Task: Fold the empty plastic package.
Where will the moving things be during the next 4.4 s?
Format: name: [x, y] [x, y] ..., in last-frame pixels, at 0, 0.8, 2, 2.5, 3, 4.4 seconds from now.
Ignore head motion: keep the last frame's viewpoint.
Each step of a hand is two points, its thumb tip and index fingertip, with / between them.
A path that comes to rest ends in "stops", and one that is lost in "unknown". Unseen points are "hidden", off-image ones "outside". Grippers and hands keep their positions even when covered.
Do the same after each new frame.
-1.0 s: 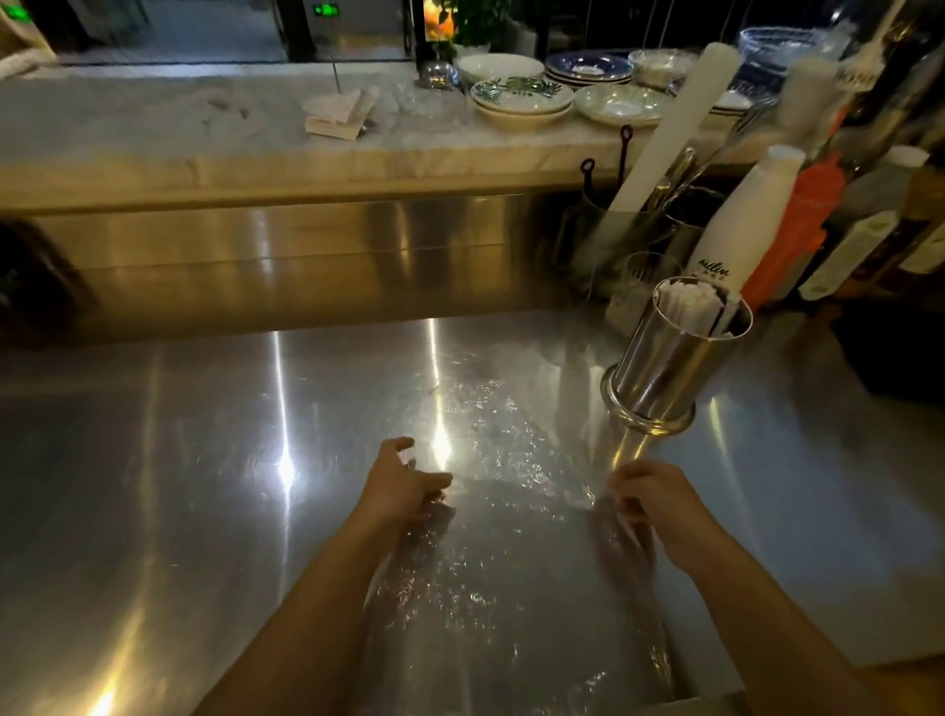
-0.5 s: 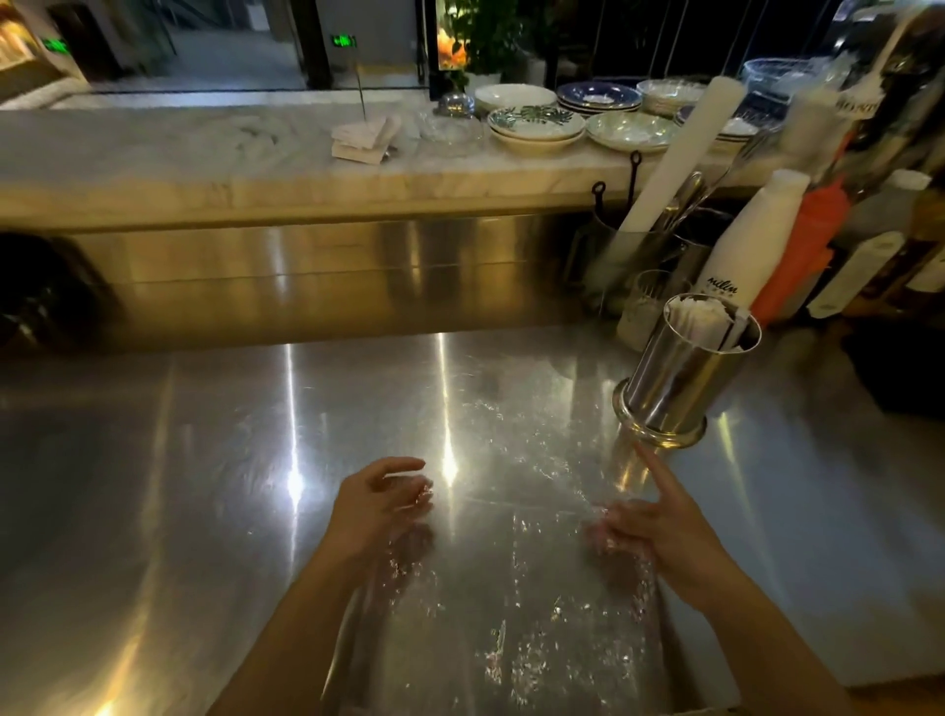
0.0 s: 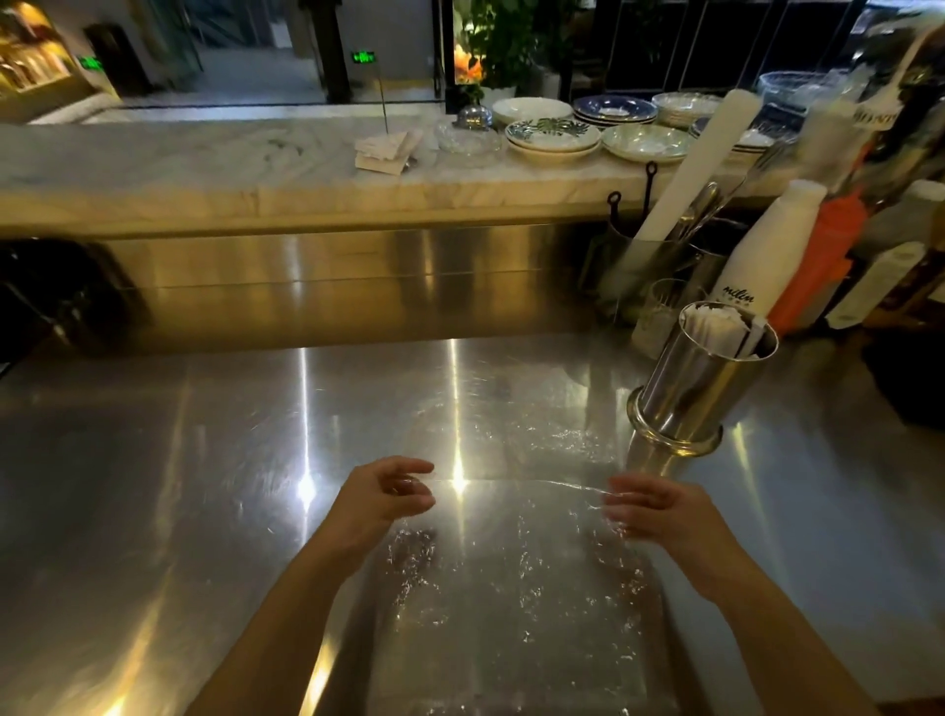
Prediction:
clear plastic package: [517, 539] [545, 447] [551, 410] [553, 405] [525, 447] [479, 440]
left hand: [432, 504]/[436, 468] [463, 393]/[470, 392] [490, 393]/[495, 397] [466, 371]/[481, 364] [417, 385]/[443, 380] [444, 453]/[437, 427]
right hand: [611, 514]/[608, 484] [626, 445]/[632, 398] [619, 401]/[607, 397] [624, 404]/[602, 385] [589, 397]/[583, 399] [513, 441]/[512, 424]

